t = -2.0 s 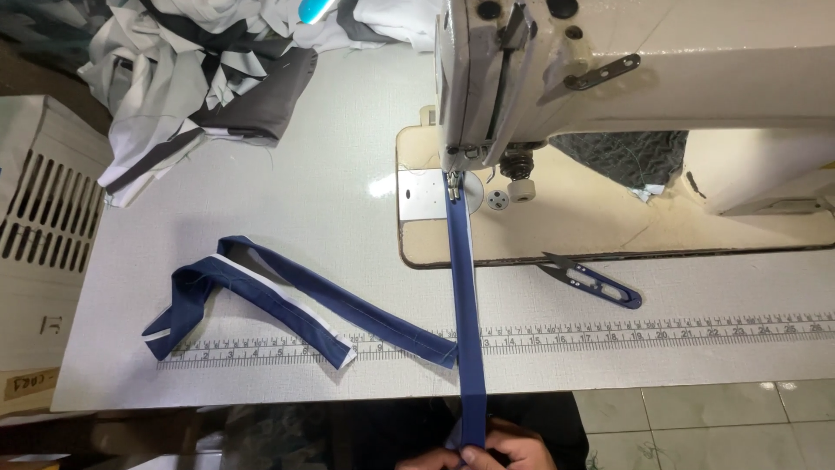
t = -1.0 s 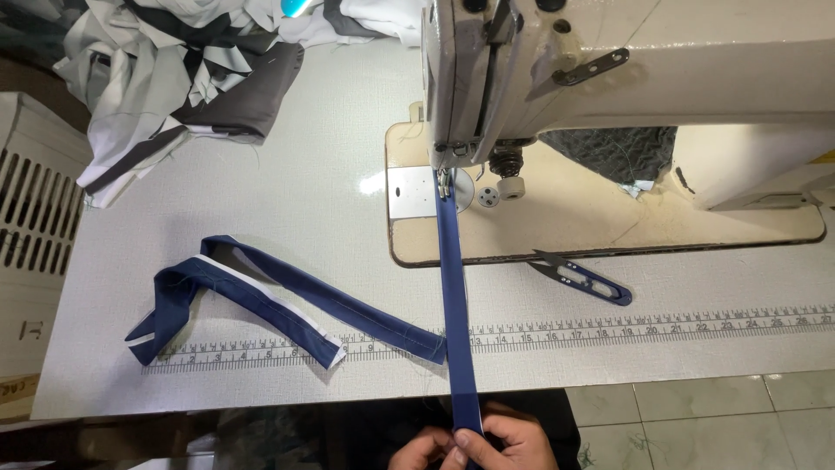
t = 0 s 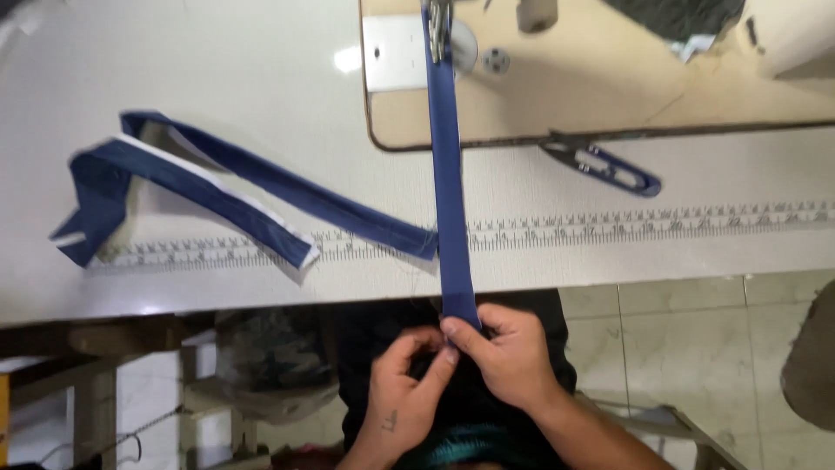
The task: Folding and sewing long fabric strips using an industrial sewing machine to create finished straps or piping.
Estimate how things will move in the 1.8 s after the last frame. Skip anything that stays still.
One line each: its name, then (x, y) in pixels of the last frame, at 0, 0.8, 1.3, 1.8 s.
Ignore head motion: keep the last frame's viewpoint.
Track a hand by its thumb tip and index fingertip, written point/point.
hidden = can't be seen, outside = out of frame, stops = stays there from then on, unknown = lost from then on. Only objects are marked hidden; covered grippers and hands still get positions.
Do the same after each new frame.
left hand: (448, 348)/(446, 337) (452, 374)/(452, 355) (444, 369)/(461, 365) (452, 369)/(459, 366)
right hand: (447, 321)/(449, 331) (456, 389)/(453, 384) (463, 368)/(457, 339) (452, 361)/(454, 361)

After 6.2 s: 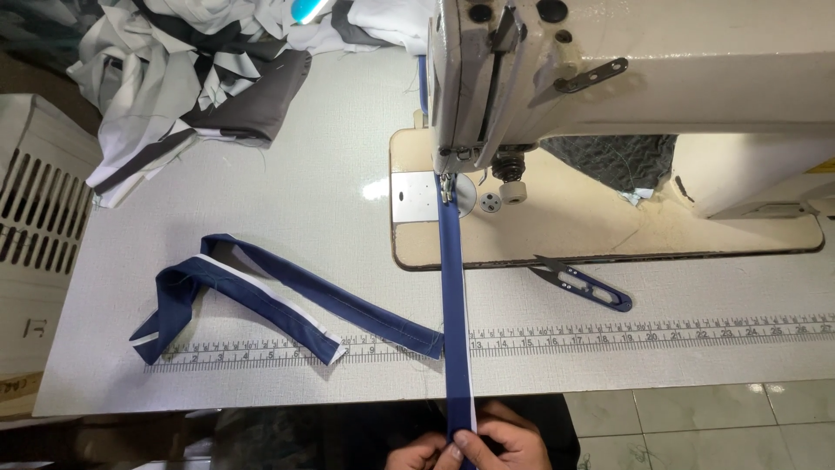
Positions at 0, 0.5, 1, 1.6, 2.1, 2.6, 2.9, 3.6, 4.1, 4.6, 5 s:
right hand: (457, 432)/(455, 437) (458, 428)/(460, 432) (462, 468)/(462, 461) outside outside outside (465, 468)/outside (467, 467)/outside (458, 465)/outside (456, 458)/(456, 468) (457, 453)/(455, 460)

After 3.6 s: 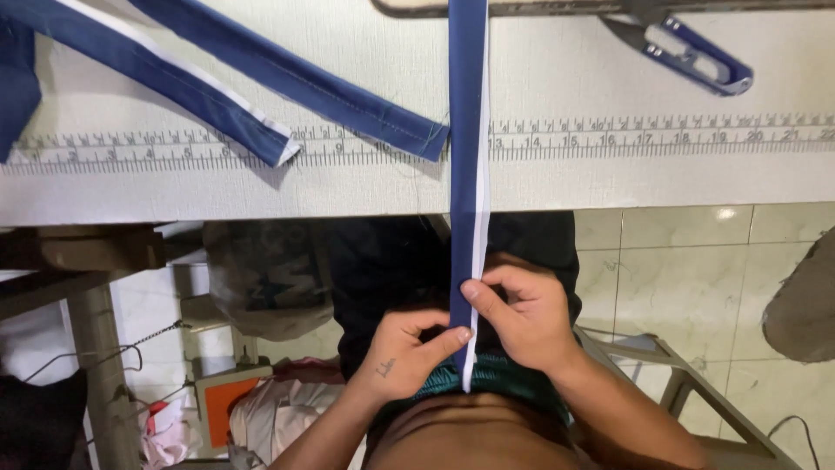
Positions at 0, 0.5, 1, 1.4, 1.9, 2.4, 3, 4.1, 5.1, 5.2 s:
navy fabric strip with white edge: (468, 33) (467, 19) (460, 5) (462, 7) outside outside outside outside outside outside
left hand: (467, 331)/(471, 331) (461, 320)/(456, 333) (457, 309)/(436, 331) (457, 306)/(440, 326) (456, 301)/(461, 311) (458, 285)/(466, 282) (448, 240)/(458, 234) (485, 173)/(503, 128) (493, 70)/(503, 87) (479, 69)/(501, 80)
right hand: (468, 286)/(468, 294) (458, 285)/(456, 290) (456, 277)/(455, 286) (457, 272)/(453, 278) (452, 271)/(452, 281) (454, 263)/(457, 276) (481, 241)/(472, 218) (547, 178)/(520, 165) (540, 66)/(519, 64) (535, 52)/(514, 59)

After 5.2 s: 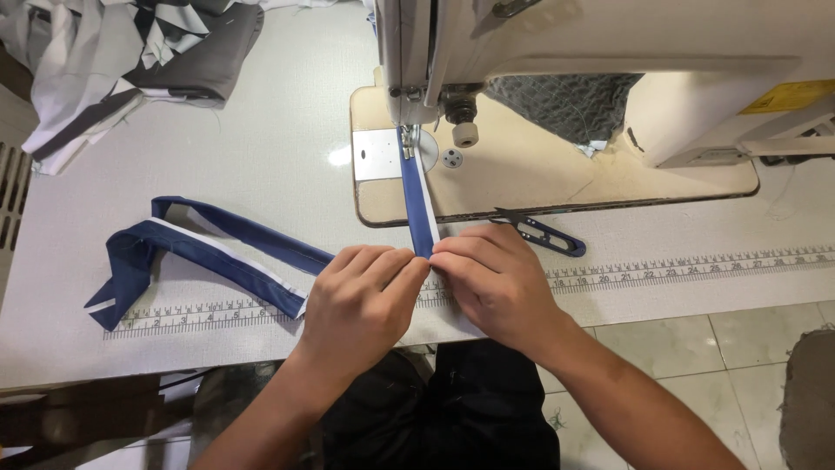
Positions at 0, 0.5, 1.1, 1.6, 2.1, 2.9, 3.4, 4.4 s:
navy fabric strip with white edge: (412, 170) (412, 165) (411, 166) (408, 164) (406, 153) (377, 76) (367, 82) (329, 104)
blue thread snips: (541, 232) (541, 232) (541, 232) (541, 232) (541, 232) (541, 232) (541, 232) (334, 213)
left hand: (413, 263)/(425, 269) (411, 244)/(419, 245) (410, 226)/(411, 227) (401, 201)/(403, 210) (397, 192)/(397, 188) (375, 131)/(388, 104) (328, 149)/(321, 154) (303, 191)/(298, 199)
right hand: (440, 254)/(429, 259) (436, 235)/(424, 240) (438, 220)/(421, 219) (436, 201)/(419, 200) (433, 185)/(425, 180) (459, 144)/(460, 144) (522, 230)/(520, 184) (389, 196)/(384, 179)

